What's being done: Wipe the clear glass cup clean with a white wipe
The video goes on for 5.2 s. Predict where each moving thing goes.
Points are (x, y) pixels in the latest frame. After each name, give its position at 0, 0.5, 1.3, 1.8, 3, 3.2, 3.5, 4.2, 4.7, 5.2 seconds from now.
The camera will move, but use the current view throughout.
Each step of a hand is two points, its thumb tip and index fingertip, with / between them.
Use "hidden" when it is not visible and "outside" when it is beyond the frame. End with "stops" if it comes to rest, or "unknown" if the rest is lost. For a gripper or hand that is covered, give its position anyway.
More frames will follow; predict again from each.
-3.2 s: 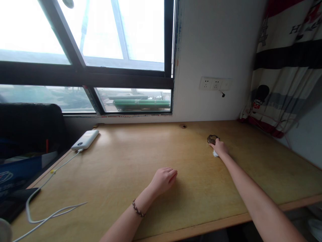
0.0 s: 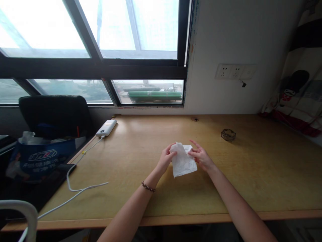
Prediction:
white wipe: (183, 160) (181, 162) (183, 157) (182, 157) (184, 166) (187, 159) (203, 151) (240, 162) (244, 161) (244, 161)
left hand: (177, 152)/(178, 146) (173, 156)/(176, 157) (180, 156)/(176, 143) (178, 154)/(180, 153) (184, 157)/(181, 164) (182, 156)/(179, 163) (180, 154)/(177, 160) (182, 158)/(178, 163) (182, 155)/(181, 146) (185, 155)/(185, 153)
right hand: (190, 152)/(190, 141) (189, 154)/(188, 155) (188, 155)/(190, 147) (191, 154)/(191, 152) (188, 151)/(189, 158) (194, 147)/(194, 153) (212, 141)/(211, 145) (235, 150)/(241, 147) (179, 158)/(179, 146) (179, 155)/(175, 148)

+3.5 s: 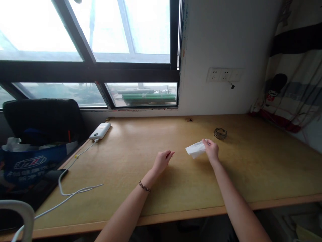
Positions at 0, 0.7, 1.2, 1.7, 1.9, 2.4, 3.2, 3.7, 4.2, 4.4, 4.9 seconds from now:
white wipe: (196, 149) (230, 158) (234, 156) stops
left hand: (174, 153)/(172, 159) (176, 157)/(173, 163) (176, 154)/(175, 145) (179, 153)/(180, 152) stops
right hand: (204, 139)/(204, 144) (226, 147)/(231, 144) (173, 157)/(174, 146) (173, 154)/(170, 148) (173, 154)/(170, 149) stops

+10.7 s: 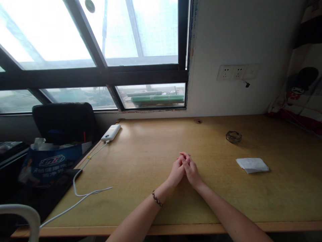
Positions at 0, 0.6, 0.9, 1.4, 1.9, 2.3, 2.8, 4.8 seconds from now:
left hand: (189, 159)/(191, 158) (189, 159)/(191, 158) (189, 159)/(191, 158) (189, 159)/(191, 158) (189, 159)/(191, 158) (189, 159)/(191, 158) (189, 159)/(191, 159) (188, 166)/(191, 164)

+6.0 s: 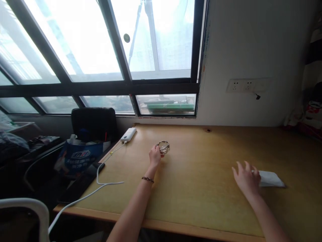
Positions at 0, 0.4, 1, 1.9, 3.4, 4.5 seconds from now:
white wipe: (268, 179) (268, 179) (268, 179) (247, 172) (140, 164) (142, 159)
clear glass cup: (163, 148) (149, 143) (149, 141) stops
left hand: (158, 147)/(162, 147) (145, 141)/(147, 143) (147, 139)/(146, 142) (155, 138)/(150, 135) (145, 170)/(145, 163) (199, 163)/(201, 162)
right hand: (235, 167)/(238, 163) (240, 172)/(243, 169) (240, 173)/(245, 170) (237, 172)/(235, 169) (227, 187)/(220, 183) (190, 162)/(186, 159)

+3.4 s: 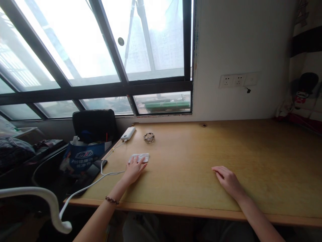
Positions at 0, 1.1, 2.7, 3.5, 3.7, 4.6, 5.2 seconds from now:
left hand: (145, 164)/(144, 158) (193, 155)/(195, 153) (189, 151)/(194, 153) stops
right hand: (218, 173)/(212, 170) (184, 153)/(181, 151) stops

